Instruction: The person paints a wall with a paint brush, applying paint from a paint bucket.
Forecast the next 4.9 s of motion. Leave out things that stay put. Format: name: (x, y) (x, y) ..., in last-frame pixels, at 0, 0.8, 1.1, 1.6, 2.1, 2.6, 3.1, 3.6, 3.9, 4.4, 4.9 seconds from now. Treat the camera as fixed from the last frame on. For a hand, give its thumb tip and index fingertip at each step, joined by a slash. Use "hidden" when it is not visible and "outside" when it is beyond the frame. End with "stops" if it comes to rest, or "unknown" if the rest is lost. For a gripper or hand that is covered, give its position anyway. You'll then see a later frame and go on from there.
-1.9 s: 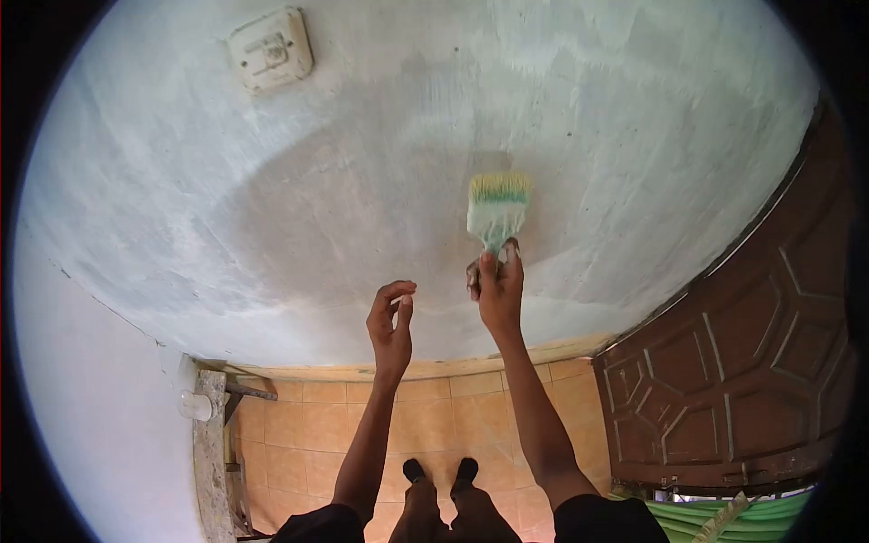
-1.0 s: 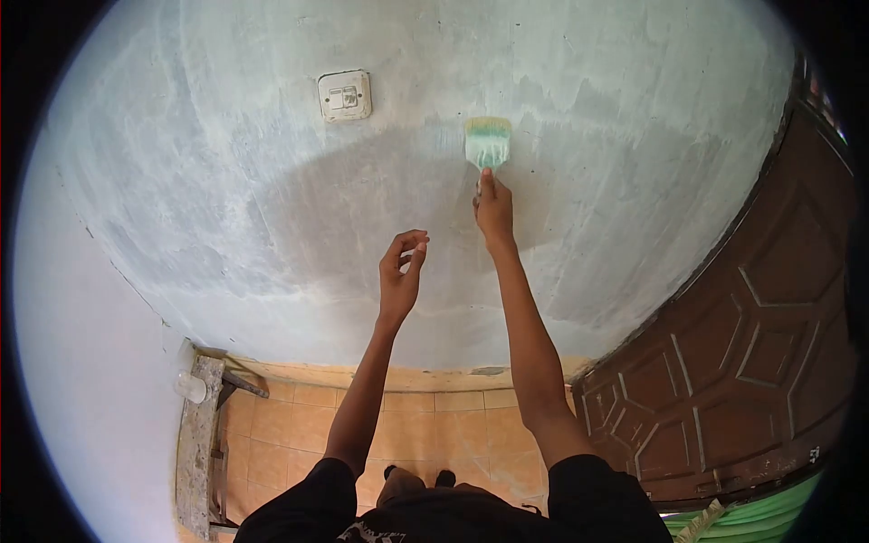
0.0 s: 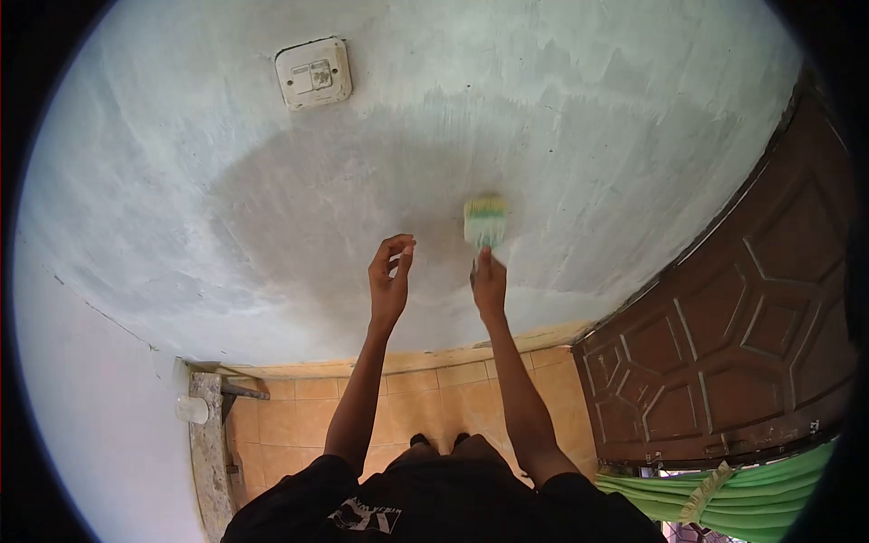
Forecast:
green paint brush with yellow bristles: (483, 233) (480, 210) (471, 281) (470, 270) (483, 167) (487, 178) (470, 281) (461, 301) (458, 294) (465, 304) (467, 312)
left hand: (410, 248)/(411, 239) (423, 268)/(424, 261) (416, 265)/(417, 258) (416, 266)/(417, 259) (415, 261)/(415, 253) (415, 268)/(416, 259) (411, 288)/(410, 281) (410, 298)/(409, 294) (416, 302)/(416, 297) (429, 311)/(427, 307) (439, 319)/(438, 314)
right hand: (486, 248)/(478, 272) (482, 224)/(475, 248) (473, 292)/(471, 312) (472, 280)/(468, 298) (483, 185)/(475, 209) (488, 199)/(482, 226) (471, 288)/(468, 307) (462, 309)/(462, 326) (458, 298)/(457, 315) (464, 309)/(462, 324) (467, 320)/(466, 336)

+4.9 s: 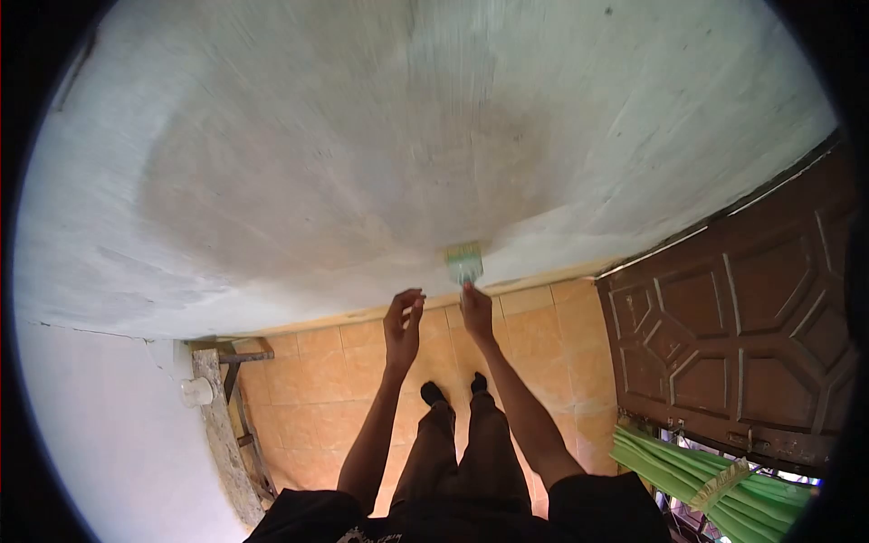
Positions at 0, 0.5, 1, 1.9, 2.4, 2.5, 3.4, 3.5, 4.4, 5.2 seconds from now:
green paint brush with yellow bristles: (466, 271) (502, 161) (497, 170) (519, 176) (504, 213) (515, 203) (513, 135) (494, 206) (495, 225) (492, 273)
left hand: (418, 301)/(418, 291) (376, 290)/(380, 272) (381, 302)/(382, 273) (368, 301)/(369, 271) (364, 286)/(365, 257) (363, 275)/(362, 249) (394, 247)/(357, 206) (399, 258)/(363, 218) (411, 292)/(385, 259) (444, 316)/(426, 290)
right hand: (465, 284)/(465, 304) (507, 199)/(487, 241) (503, 196)/(495, 238) (527, 207)/(507, 243) (514, 233)/(502, 263) (521, 228)/(507, 261) (517, 165)/(507, 201) (498, 226)/(492, 255) (498, 240)/(493, 264) (495, 282)/(492, 305)

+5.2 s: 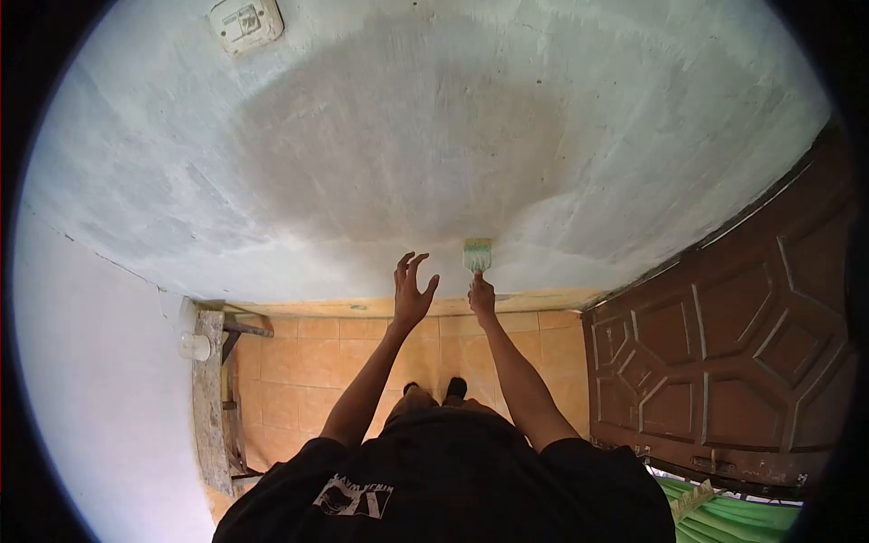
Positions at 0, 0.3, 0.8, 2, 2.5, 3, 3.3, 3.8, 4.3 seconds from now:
green paint brush with yellow bristles: (478, 263) (482, 287) (371, 307) (175, 345) (159, 345) (174, 343) (181, 341) hidden hidden
left hand: (435, 278)/(426, 255) (429, 302)/(419, 282) (336, 344)/(325, 334) (182, 376)/(183, 376) (158, 377)/(160, 377) (178, 368)/(179, 370) (190, 362)/(192, 364) (184, 359)/(191, 363) (182, 357)/(184, 359)
right hand: (479, 270)/(475, 290) (487, 291)/(477, 315) (377, 308)/(382, 335) (176, 343)/(188, 351) (160, 344)/(168, 349) (173, 344)/(183, 348) (181, 342)/(193, 344) (180, 339)/(191, 338) (178, 341)/(182, 333)

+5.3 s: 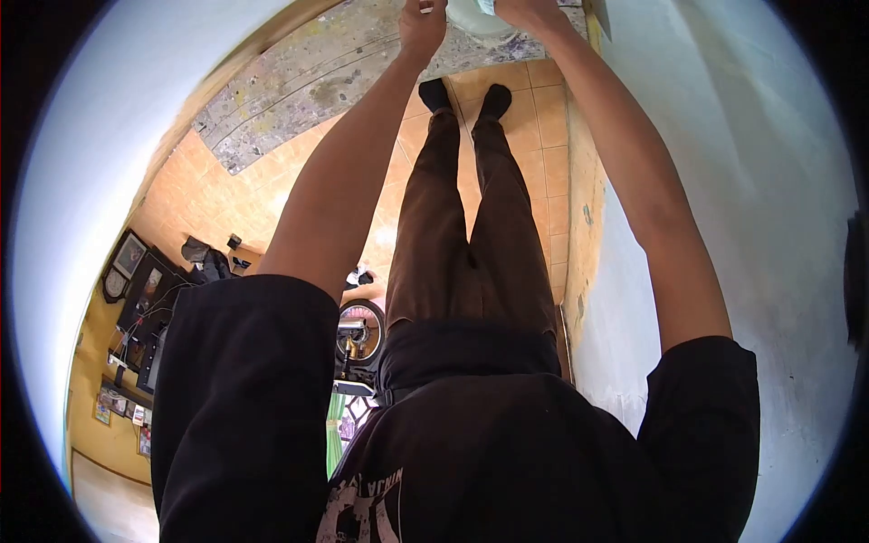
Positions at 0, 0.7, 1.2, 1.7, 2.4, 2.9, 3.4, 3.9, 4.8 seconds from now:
green paint brush with yellow bristles: (487, 7) (483, 2) outside (476, 2) outside outside outside (480, 7) outside
right hand: (510, 0)/outside (507, 3)/(509, 2) (501, 1)/(506, 4) outside/(503, 1) outside/(503, 0) outside outside outside outside

